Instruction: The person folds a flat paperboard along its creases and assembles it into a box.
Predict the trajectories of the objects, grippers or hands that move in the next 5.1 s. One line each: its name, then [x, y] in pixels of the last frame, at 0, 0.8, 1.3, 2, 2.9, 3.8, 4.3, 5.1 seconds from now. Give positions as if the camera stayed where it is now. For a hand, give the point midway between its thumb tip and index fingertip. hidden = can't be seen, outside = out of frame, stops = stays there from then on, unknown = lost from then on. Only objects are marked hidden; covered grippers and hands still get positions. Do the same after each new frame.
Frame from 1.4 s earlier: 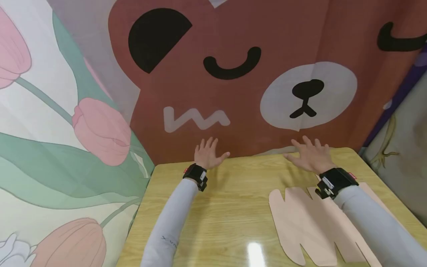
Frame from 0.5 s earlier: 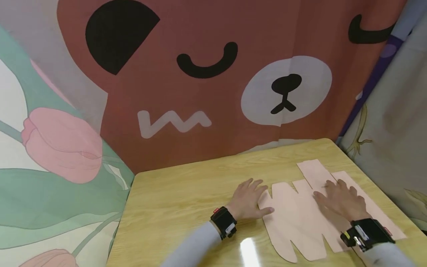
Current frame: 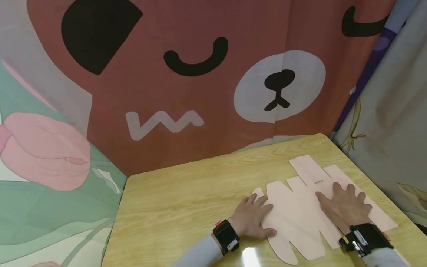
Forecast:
pink die-cut paperboard box blank: [315, 211] [303, 212] [296, 213] [284, 213] [271, 208] [256, 205] [252, 203] [250, 203]
left hand: [277, 219] [277, 239] [277, 248] [272, 258] [270, 248] [266, 236] [263, 233] [263, 235]
right hand: [328, 191] [310, 185] [303, 187] [286, 186] [264, 185] [254, 175] [252, 172] [249, 156]

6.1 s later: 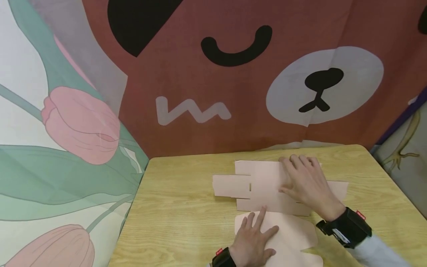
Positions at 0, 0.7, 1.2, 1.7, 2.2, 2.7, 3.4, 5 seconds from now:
left hand: [281, 242] [280, 240] [281, 241] [280, 240] [277, 240] [275, 238] [273, 254] [257, 221]
right hand: [283, 176] [285, 180] [286, 186] [288, 194] [291, 206] [291, 216] [286, 184] [278, 181]

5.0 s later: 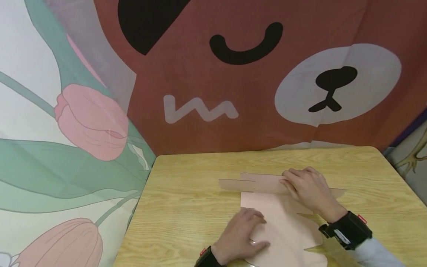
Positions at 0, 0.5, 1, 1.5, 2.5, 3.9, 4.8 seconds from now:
left hand: [264, 222] [235, 183] [235, 188] [234, 188] [245, 183] [243, 181] [246, 177]
right hand: [285, 183] [286, 183] [286, 183] [286, 182] [283, 184] [280, 180] [279, 173]

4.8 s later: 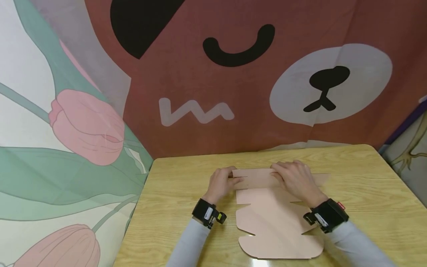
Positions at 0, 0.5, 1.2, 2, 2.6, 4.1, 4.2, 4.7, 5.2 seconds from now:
left hand: [243, 178] [244, 177] [237, 177] [231, 181] [229, 180] [227, 191] [232, 194] [249, 195] [249, 196]
right hand: [275, 174] [275, 174] [275, 180] [279, 184] [281, 183] [285, 179] [285, 179] stops

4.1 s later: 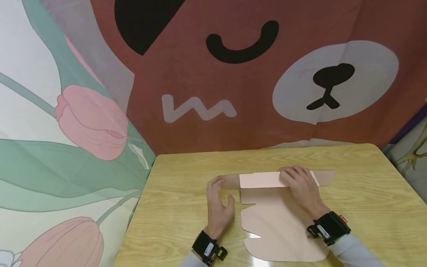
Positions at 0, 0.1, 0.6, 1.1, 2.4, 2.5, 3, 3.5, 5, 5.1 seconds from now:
left hand: [228, 188] [234, 191] [250, 192] [250, 193] [252, 197] [252, 197] [252, 198] [255, 200] [250, 196] [252, 198]

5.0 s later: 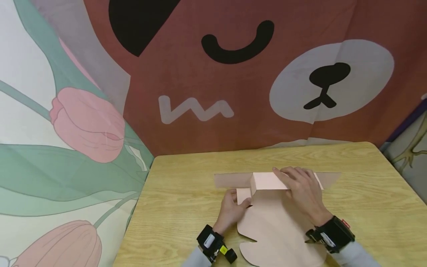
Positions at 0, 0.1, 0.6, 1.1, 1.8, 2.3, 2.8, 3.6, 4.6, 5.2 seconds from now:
left hand: [248, 197] [250, 198] [251, 201] [249, 198] [246, 194] [249, 197] [255, 199] [229, 190] [237, 187] [241, 189]
right hand: [284, 176] [284, 175] [279, 179] [272, 182] [257, 184] [257, 187] [254, 192] [251, 195] stops

